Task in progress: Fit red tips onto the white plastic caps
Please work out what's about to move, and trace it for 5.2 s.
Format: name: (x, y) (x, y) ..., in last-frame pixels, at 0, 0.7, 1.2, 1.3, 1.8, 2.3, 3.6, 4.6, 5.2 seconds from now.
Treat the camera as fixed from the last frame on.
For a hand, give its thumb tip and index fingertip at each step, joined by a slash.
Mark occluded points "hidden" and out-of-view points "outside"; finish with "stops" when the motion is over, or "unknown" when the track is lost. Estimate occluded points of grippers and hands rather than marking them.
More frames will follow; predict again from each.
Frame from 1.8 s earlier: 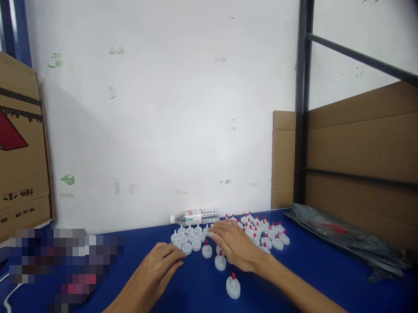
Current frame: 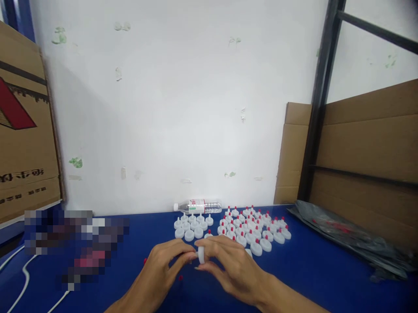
white plastic cap: (201, 255) (202, 255) (203, 257) (203, 255) (204, 255) (204, 260) (242, 203) (263, 216) (262, 208)
small red tip: hidden hidden hidden (191, 256) (193, 255) hidden (236, 202) hidden hidden
left hand: (194, 251)/(197, 260) (183, 275)/(182, 281) (193, 260)/(196, 262) (192, 259)/(195, 260) (196, 254)/(192, 258) (202, 260)/(199, 278) (172, 231)/(172, 235) (168, 244)/(163, 252) (165, 255)/(165, 256)
right hand: (202, 266)/(199, 260) (202, 265)/(202, 262) (201, 269)/(202, 265) (202, 266)/(204, 264) (202, 267)/(202, 262) (204, 274)/(199, 260) (238, 203)/(238, 202) (258, 219)/(258, 214) (255, 208)/(258, 211)

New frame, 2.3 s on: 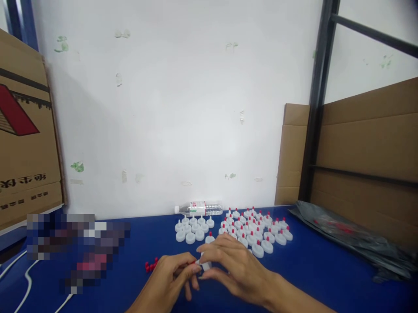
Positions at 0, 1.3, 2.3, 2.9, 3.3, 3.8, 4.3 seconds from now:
white plastic cap: (205, 263) (242, 204) (264, 217) (262, 209) hidden hidden hidden
left hand: (202, 262)/(200, 281) (173, 234)/(173, 238) (169, 247)/(164, 255) (166, 258)/(166, 259) (168, 258)/(166, 262) (170, 252)/(168, 259) (173, 235)/(179, 237)
right hand: (204, 277)/(199, 262) (239, 205)/(238, 204) (259, 220)/(258, 215) (255, 209)/(258, 212) (227, 217)/(225, 219) (205, 235)/(199, 236) (195, 242)/(194, 233)

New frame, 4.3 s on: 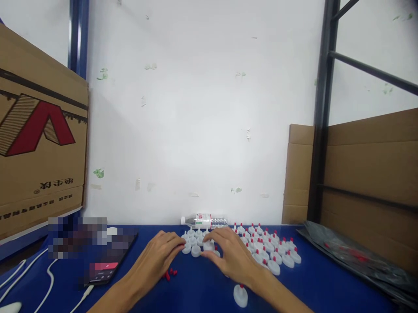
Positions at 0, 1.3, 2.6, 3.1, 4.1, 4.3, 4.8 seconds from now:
white plastic cap: (208, 246) (198, 254) hidden hidden hidden hidden hidden
white plastic cap: (216, 235) (216, 235) (216, 235) (216, 235) (217, 240) (208, 253) (201, 254)
small red tip: hidden (193, 254) (225, 223) hidden hidden hidden hidden
left hand: (182, 244)/(188, 247) (191, 253)/(194, 258) (175, 269)/(183, 261) (178, 261)/(180, 264) (184, 246)/(196, 238) (188, 247)/(202, 242) (196, 251)/(204, 251)
right hand: (203, 253)/(202, 244) (207, 268)/(199, 271) (224, 230)/(219, 229) (225, 228)/(233, 247) (212, 243)/(212, 237) (204, 260)/(203, 253) (199, 264)/(202, 265)

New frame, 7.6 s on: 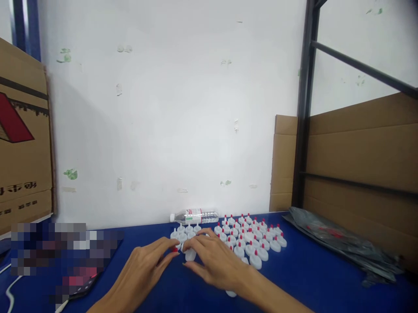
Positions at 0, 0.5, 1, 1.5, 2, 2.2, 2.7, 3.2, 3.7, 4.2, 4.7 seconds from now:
white plastic cap: (190, 254) (186, 255) (184, 264) hidden hidden hidden hidden hidden hidden hidden hidden
white plastic cap: (186, 248) (186, 248) (186, 248) (186, 248) (186, 248) (186, 248) (186, 248) (186, 248) (186, 264) stops
small red tip: (176, 250) (179, 253) (188, 240) (195, 228) (208, 230) stops
small red tip: hidden hidden hidden hidden (157, 274) hidden hidden hidden hidden hidden (186, 258)
left hand: (175, 252)/(182, 246) (178, 254)/(179, 264) (182, 260)/(180, 280) (171, 251)/(173, 257) (155, 282)/(161, 275) (155, 280)/(161, 281) (173, 249)/(176, 250) (168, 254)/(188, 245) (188, 250)/(192, 254) (188, 254)/(191, 262) (188, 258)/(194, 251)
right hand: (186, 265)/(183, 253) (192, 263)/(188, 270) (196, 269)/(187, 280) (202, 238)/(194, 235) (204, 239)/(200, 246) (204, 240)/(200, 246) (204, 240)/(206, 253) (202, 242)/(205, 252) (201, 244)/(203, 255) (199, 247)/(204, 259) (198, 249)/(197, 255)

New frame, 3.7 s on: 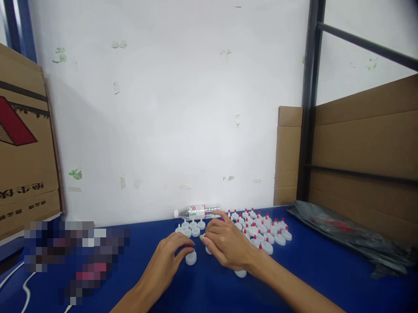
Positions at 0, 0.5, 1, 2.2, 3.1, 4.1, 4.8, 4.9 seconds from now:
white plastic cap: (191, 257) (190, 261) (192, 260) (200, 255) (202, 255) (199, 250) hidden hidden
white plastic cap: (180, 241) (180, 241) (180, 241) (180, 241) (180, 241) (180, 241) (181, 252) (184, 253)
small red tip: hidden hidden (190, 252) (199, 250) (200, 251) (194, 254) hidden hidden
left hand: (192, 245)/(196, 248) (192, 248)/(195, 256) (192, 252)/(198, 245) (164, 235)/(173, 231) (177, 240)/(181, 224) (174, 237)/(178, 224) (180, 246)/(184, 246) (183, 246)/(185, 249)
right hand: (204, 239)/(207, 249) (203, 242)/(208, 252) (201, 244)/(201, 249) (197, 260)/(189, 242) (199, 263)/(191, 249) (191, 262)/(191, 257) (199, 258)/(197, 257) (194, 266)/(191, 248)

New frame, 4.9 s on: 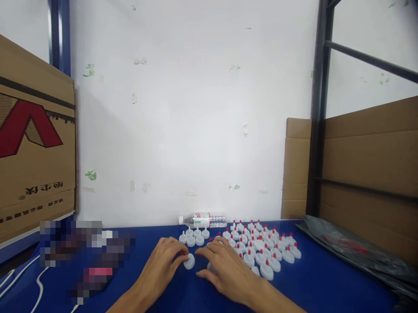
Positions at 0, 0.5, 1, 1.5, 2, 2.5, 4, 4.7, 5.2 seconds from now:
white plastic cap: (189, 262) (200, 260) (196, 271) (196, 276) (192, 279) (190, 282) (198, 285) stops
white plastic cap: (206, 234) (206, 234) (206, 234) (206, 234) (206, 234) (206, 234) (206, 234) (193, 225) (187, 241)
small red tip: hidden hidden hidden (190, 268) hidden hidden (198, 274) stops
left hand: (188, 254)/(189, 258) (170, 275)/(174, 262) (183, 261)/(180, 262) (193, 270)/(188, 269) (191, 266)/(200, 261) (191, 284)/(201, 273) unknown
right hand: (198, 276)/(195, 257) (201, 268)/(192, 252) (196, 283)/(189, 264) (194, 288)/(189, 275) (190, 286)/(183, 274) (196, 278)/(182, 270) (206, 229)/(210, 241) (192, 234)/(190, 225) (185, 254)/(179, 225)

